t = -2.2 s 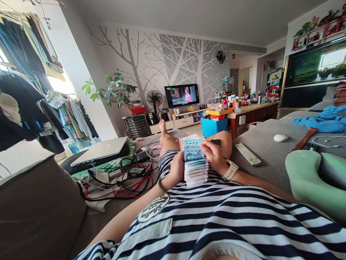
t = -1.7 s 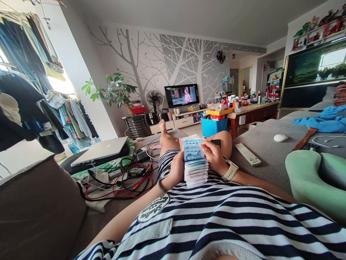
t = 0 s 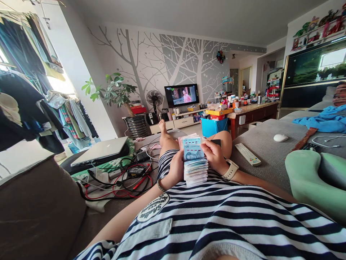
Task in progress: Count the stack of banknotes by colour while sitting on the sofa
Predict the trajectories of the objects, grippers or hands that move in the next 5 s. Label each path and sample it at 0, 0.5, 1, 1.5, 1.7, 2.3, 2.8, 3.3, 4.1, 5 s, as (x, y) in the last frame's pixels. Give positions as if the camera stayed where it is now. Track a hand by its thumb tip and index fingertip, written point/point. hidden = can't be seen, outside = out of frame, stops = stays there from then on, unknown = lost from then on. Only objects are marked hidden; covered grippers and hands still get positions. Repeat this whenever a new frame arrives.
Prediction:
left hand: (184, 156)/(189, 159) (186, 159)/(190, 158) (185, 158)/(189, 159) (186, 158)/(190, 159) (184, 151)/(187, 157) (185, 150)/(191, 152) (184, 154)/(187, 159) (184, 154)/(187, 159) (184, 156)/(190, 159) (184, 155)/(191, 157)

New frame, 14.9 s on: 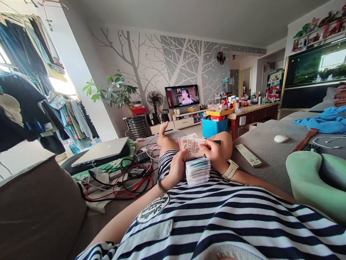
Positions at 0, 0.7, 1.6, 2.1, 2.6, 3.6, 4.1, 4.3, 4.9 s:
left hand: (185, 150)/(188, 155) (185, 157)/(186, 160) (184, 154)/(187, 160) (185, 156)/(188, 160) (184, 155)/(187, 161) (185, 153)/(188, 159) (188, 151)/(191, 152) (188, 151)/(191, 153) (187, 159)/(189, 160)

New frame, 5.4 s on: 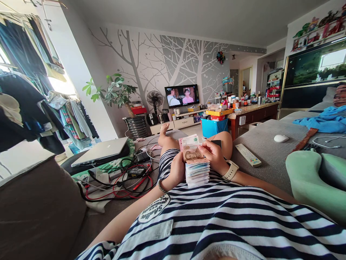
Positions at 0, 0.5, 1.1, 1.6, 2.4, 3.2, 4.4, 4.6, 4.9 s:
left hand: (185, 159)/(188, 160) (185, 158)/(190, 159) (184, 156)/(190, 158) (186, 158)/(190, 159) (186, 152)/(189, 157) (184, 154)/(188, 159) stops
right hand: (199, 147)/(202, 153) (199, 147)/(202, 153) (199, 147)/(202, 153) (200, 148)/(200, 154) (207, 145)/(201, 154) (201, 145)/(205, 153) stops

